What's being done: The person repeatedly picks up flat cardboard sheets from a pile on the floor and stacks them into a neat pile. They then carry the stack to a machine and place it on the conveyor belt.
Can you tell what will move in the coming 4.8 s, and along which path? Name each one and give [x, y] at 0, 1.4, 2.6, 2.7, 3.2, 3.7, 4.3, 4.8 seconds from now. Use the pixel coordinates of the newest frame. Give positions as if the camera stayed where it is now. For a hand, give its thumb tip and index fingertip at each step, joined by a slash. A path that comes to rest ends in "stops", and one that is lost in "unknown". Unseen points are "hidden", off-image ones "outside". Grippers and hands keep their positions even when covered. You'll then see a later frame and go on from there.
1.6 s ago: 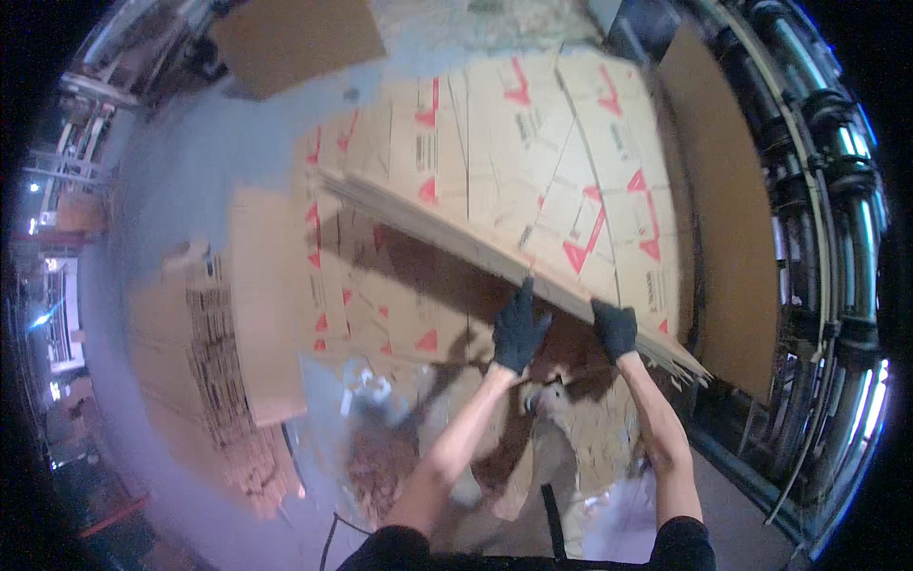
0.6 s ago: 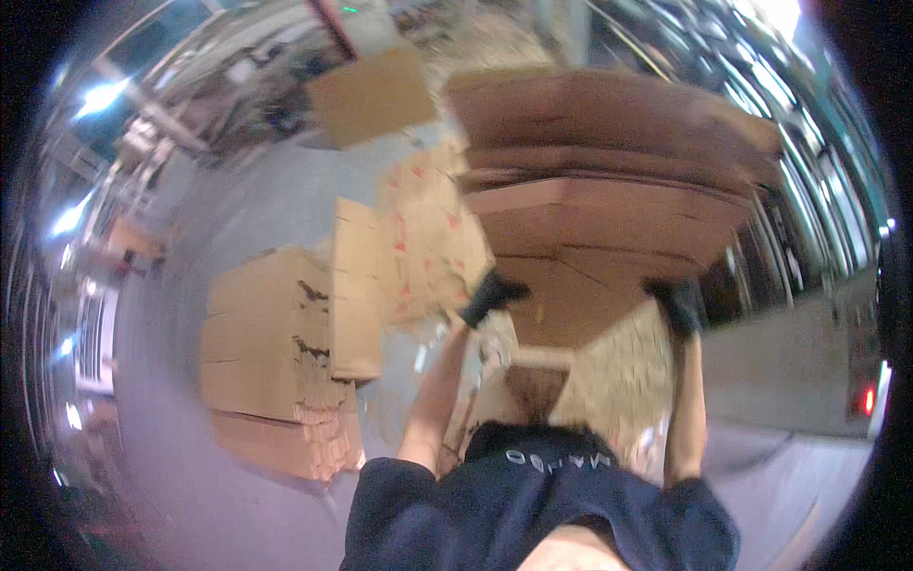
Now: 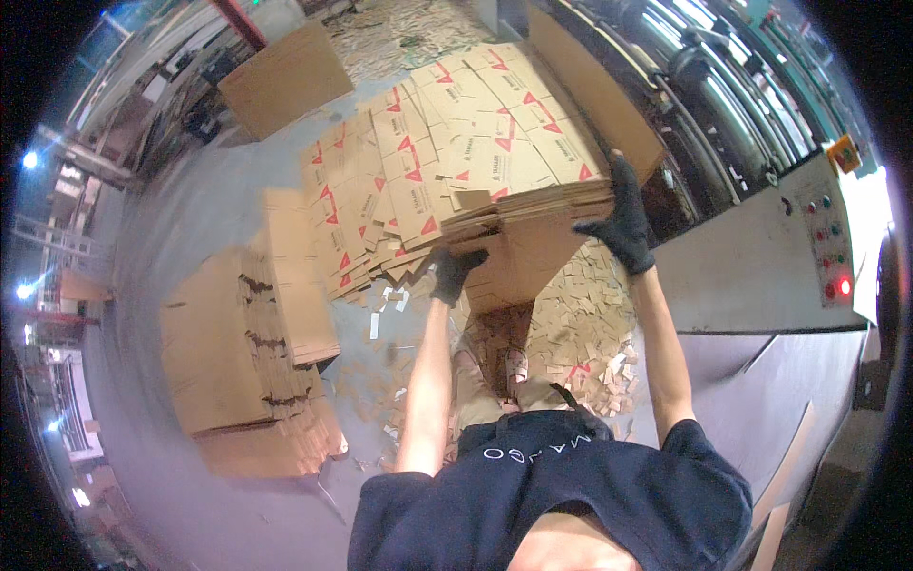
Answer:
bundle of flat cardboard sheets: [525, 243] [520, 222] [458, 369] [417, 413] [291, 452] [238, 523] [260, 454] [258, 445]
left hand: [470, 251]/[472, 240] [510, 241]/[495, 219] [456, 369]/[417, 363] [416, 418]/[373, 423] [349, 518]/[328, 496] [230, 565]/[225, 553] [287, 468]/[288, 467] [284, 465]/[283, 467]
right hand: [570, 231]/[594, 166] [476, 262]/[475, 253] [455, 371]/[423, 358] [385, 442]/[354, 434] [273, 199]/[233, 166] [327, 433]/[322, 425] [311, 437]/[314, 431] [314, 433]/[318, 431]

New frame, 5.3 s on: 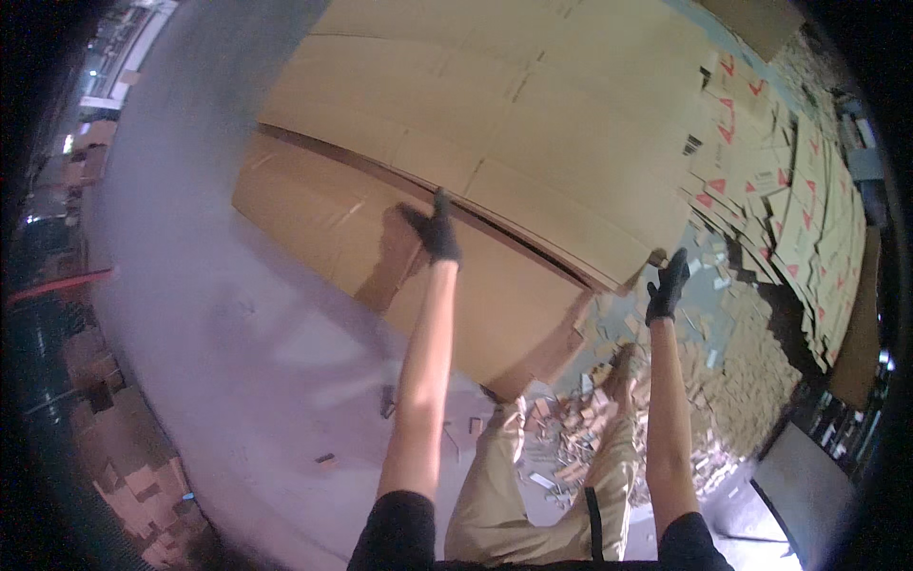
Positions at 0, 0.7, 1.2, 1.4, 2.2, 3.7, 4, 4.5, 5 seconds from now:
bundle of red-printed cardboard sheets: hidden hidden hidden hidden [848, 294] [832, 276] [828, 253] [852, 272] [840, 304]
left hand: [437, 199]/[398, 201] [531, 314]/[488, 295] [775, 403]/[780, 375] [791, 330]/[786, 304] [826, 325]/[825, 320] [817, 260]/[810, 248] [812, 245]/[801, 236] [834, 271]/[829, 259] [843, 308]/[837, 304]
right hand: [661, 261]/[665, 260] [773, 383]/[768, 366] unknown

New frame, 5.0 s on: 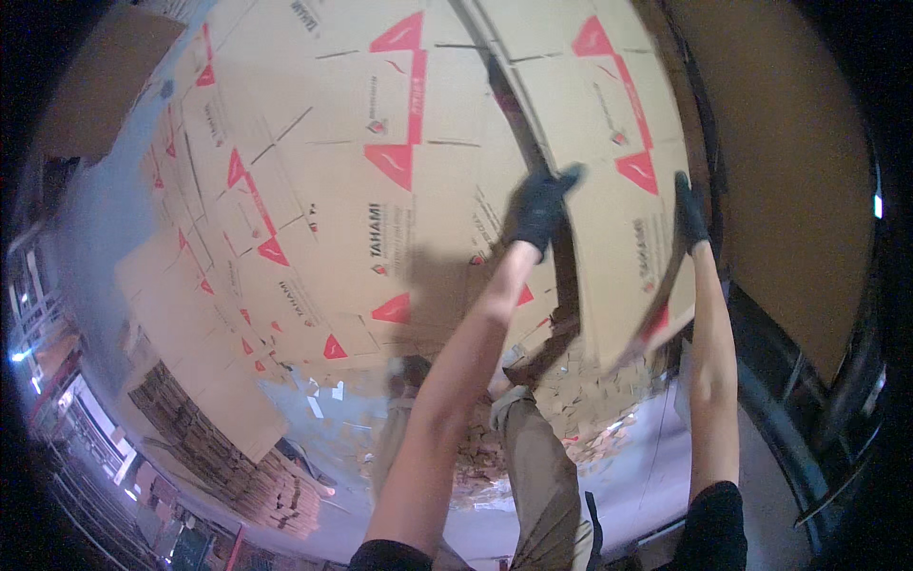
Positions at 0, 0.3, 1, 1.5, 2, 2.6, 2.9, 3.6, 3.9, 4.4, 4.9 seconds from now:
bundle of red-printed cardboard sheets: [606, 128] [638, 121] [449, 140] [350, 176] [449, 155] [396, 197] [410, 221] [392, 207] [363, 187] [331, 210] [353, 223]
left hand: [591, 178]/[574, 169] [635, 176]/[623, 168] [354, 217]/[332, 133] [311, 241]/[285, 222] [363, 221]/[333, 231] [335, 240]/[358, 235] [352, 256]/[372, 252] [365, 258]/[384, 248] [339, 262]/[357, 253] [305, 321]/[305, 303] [440, 306]/[369, 256]
right hand: [681, 176]/[687, 177] [693, 202]/[676, 196] [529, 259]/[537, 245] [439, 253]/[477, 237] [607, 124]/[634, 114] [643, 186]/[652, 186] [758, 220]/[777, 203] [710, 236]/[727, 219] [537, 206]/[549, 191] [483, 183]/[508, 167] [495, 291]/[516, 245]

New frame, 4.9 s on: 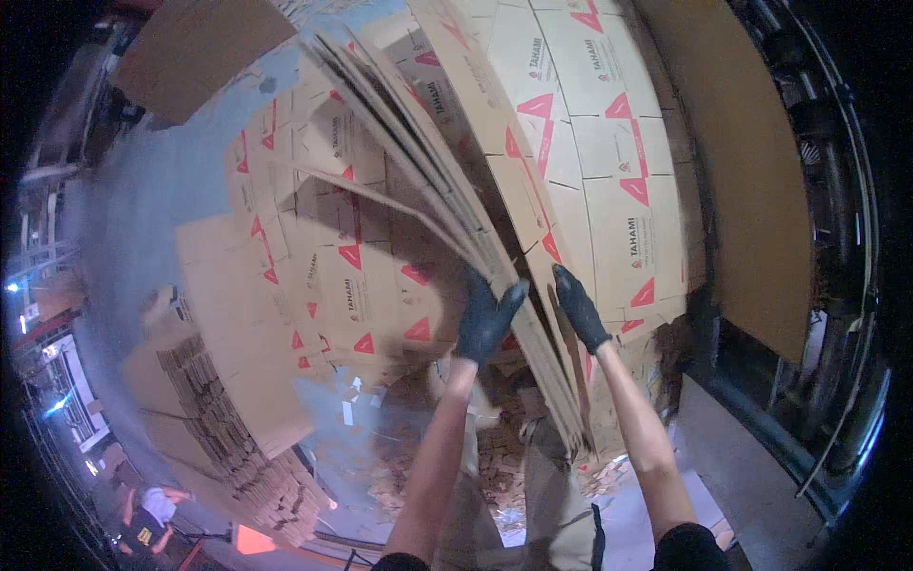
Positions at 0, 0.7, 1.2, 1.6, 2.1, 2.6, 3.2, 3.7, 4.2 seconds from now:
bundle of red-printed cardboard sheets: [478, 228] [633, 494] hidden outside outside outside outside outside outside
left hand: [525, 284]/[475, 255] [600, 417]/[634, 377] unknown
right hand: [547, 292]/[560, 268] [701, 530]/[709, 507] unknown

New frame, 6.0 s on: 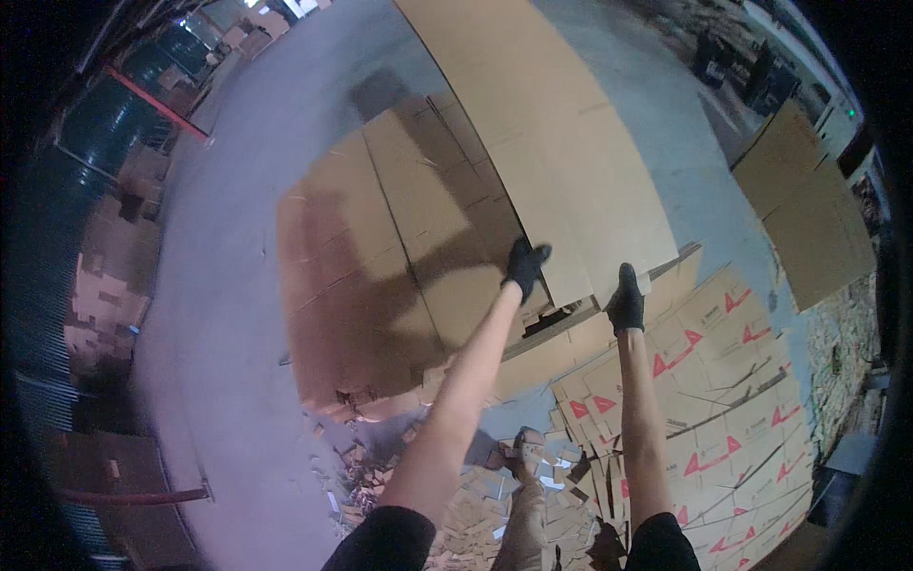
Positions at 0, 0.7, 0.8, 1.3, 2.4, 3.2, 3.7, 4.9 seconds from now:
bundle of red-printed cardboard sheets: [549, 157] [551, 205] [551, 205] [551, 205] hidden hidden hidden hidden
left hand: [550, 253]/[545, 246] [475, 510]/[475, 501] [452, 503]/[451, 493] [408, 502]/[414, 495] outside unknown
right hand: [625, 273]/[626, 264] [595, 269]/[604, 271] [596, 292]/[610, 295] [441, 540]/[449, 535] outside outside outside unknown

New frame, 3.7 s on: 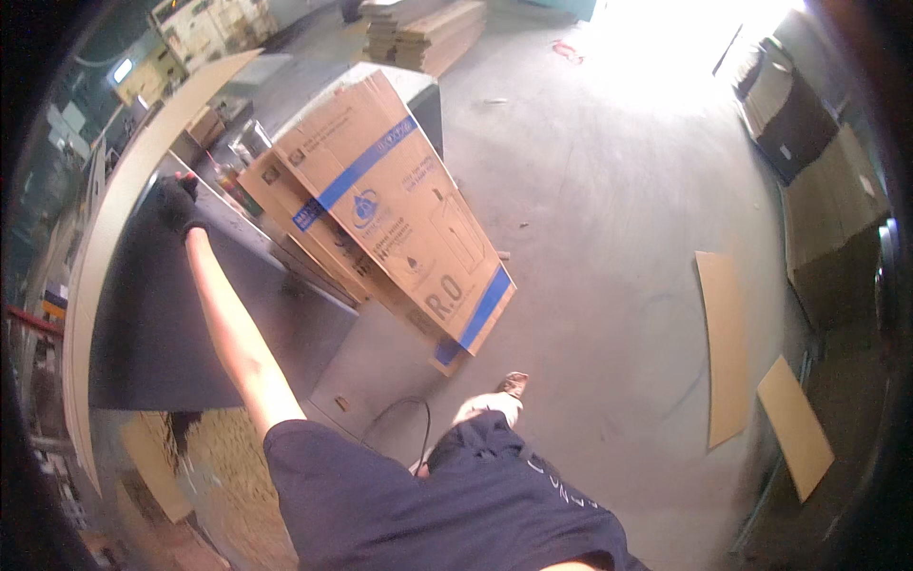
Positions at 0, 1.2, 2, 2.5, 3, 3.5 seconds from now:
left hand: [173, 175]/[182, 171] [318, 106]/[310, 115] [347, 139]/[334, 147] [351, 128]/[336, 140] [321, 93]/[318, 102] [327, 55]/[325, 58]
right hand: [531, 458]/[535, 456] [577, 160]/[577, 164] [478, 66]/[481, 71] [422, 63]/[423, 68] [402, 53]/[405, 56] [388, 55]/[391, 59]

